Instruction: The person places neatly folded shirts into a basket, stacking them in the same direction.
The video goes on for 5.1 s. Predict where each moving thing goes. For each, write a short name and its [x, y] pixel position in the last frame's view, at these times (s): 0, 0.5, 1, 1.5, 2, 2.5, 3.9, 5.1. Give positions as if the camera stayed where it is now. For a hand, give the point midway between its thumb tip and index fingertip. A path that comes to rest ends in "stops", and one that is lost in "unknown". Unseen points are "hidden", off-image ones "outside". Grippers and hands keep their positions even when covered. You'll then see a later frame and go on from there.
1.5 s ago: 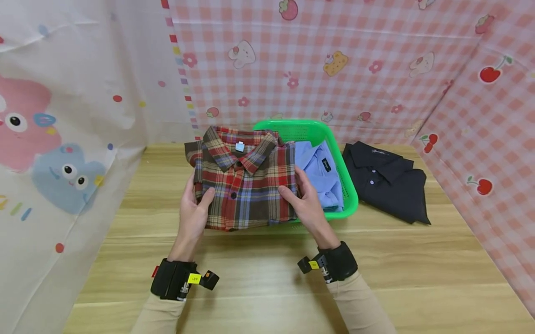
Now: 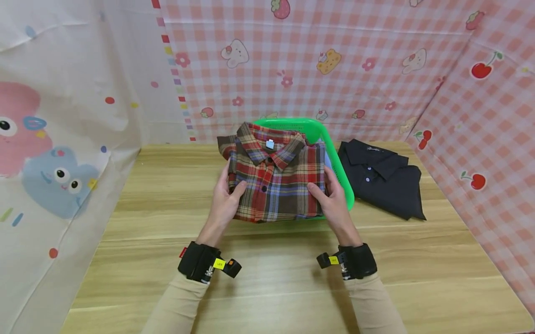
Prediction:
folded red and brown plaid shirt: [275, 173] [285, 174] [293, 174] [294, 177] stops
left hand: [239, 168] [248, 166] [259, 165] [265, 169] [264, 179] [258, 193] [270, 201] [300, 202]
right hand: [309, 171] [316, 170] [324, 168] [325, 165] [326, 166] [335, 177] [349, 187] [382, 195]

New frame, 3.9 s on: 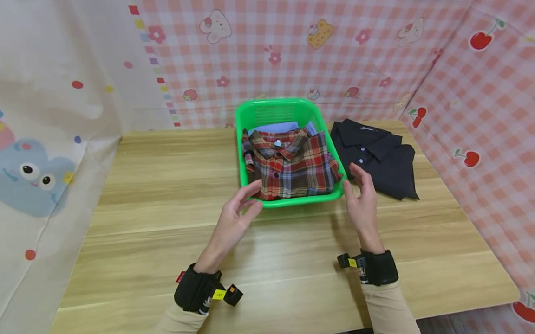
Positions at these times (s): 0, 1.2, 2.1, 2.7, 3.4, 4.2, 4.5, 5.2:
folded black collared shirt: [375, 158] [375, 158] [375, 158] [375, 158] [377, 161] [380, 169] [381, 175] [386, 190]
left hand: [261, 191] [291, 190] [308, 201] [314, 208] [318, 214] [322, 218] stops
right hand: [343, 172] [376, 179] [386, 180] [370, 177] [367, 185] [368, 194] [370, 200] [377, 217]

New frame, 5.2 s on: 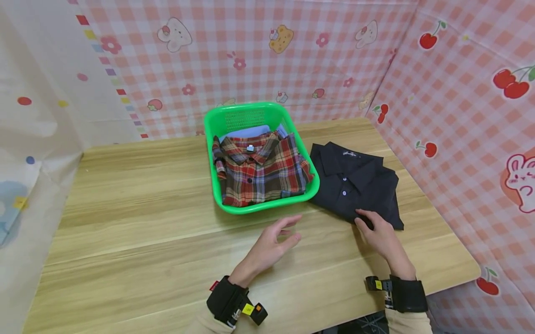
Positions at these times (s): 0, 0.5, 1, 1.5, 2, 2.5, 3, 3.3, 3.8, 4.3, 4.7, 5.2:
folded black collared shirt: [355, 186] [358, 194] [357, 194] [356, 195] [356, 195] [355, 196] [353, 206] [353, 210] [360, 211] [372, 212] [379, 204] [380, 193]
left hand: [299, 222] [301, 223] [305, 214] [309, 205] [309, 204] [314, 203] [314, 205] [314, 203] [318, 200] [328, 199] [335, 192] [335, 185]
right hand: [351, 212] [357, 221] [361, 217] [374, 208] [388, 207] [392, 206] [382, 205] [378, 204] [384, 202] [403, 199] [414, 197] [416, 190]

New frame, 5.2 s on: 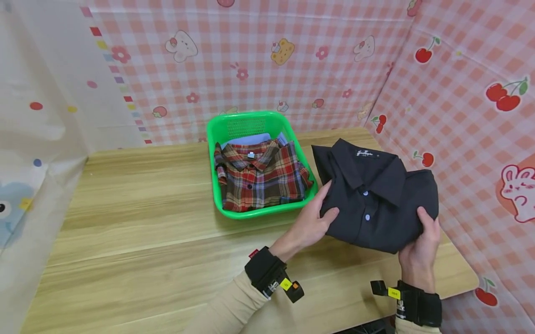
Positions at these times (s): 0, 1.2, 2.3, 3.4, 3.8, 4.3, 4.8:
folded black collared shirt: [377, 199] [340, 187] [308, 178] [281, 171] [270, 167] [265, 163] [261, 163]
left hand: [332, 190] [298, 183] [268, 177] [243, 173] [234, 169] [229, 164] [229, 164]
right hand: [413, 197] [376, 180] [344, 167] [316, 157] [305, 151] [297, 146] [293, 147]

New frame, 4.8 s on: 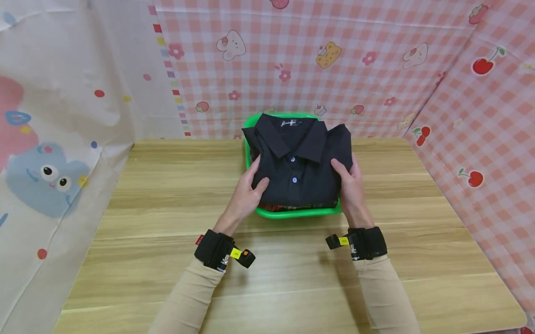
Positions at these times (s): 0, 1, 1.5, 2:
left hand: [266, 163] [255, 169] [250, 173] [248, 175]
right hand: [332, 152] [334, 159] [344, 163] [352, 168]

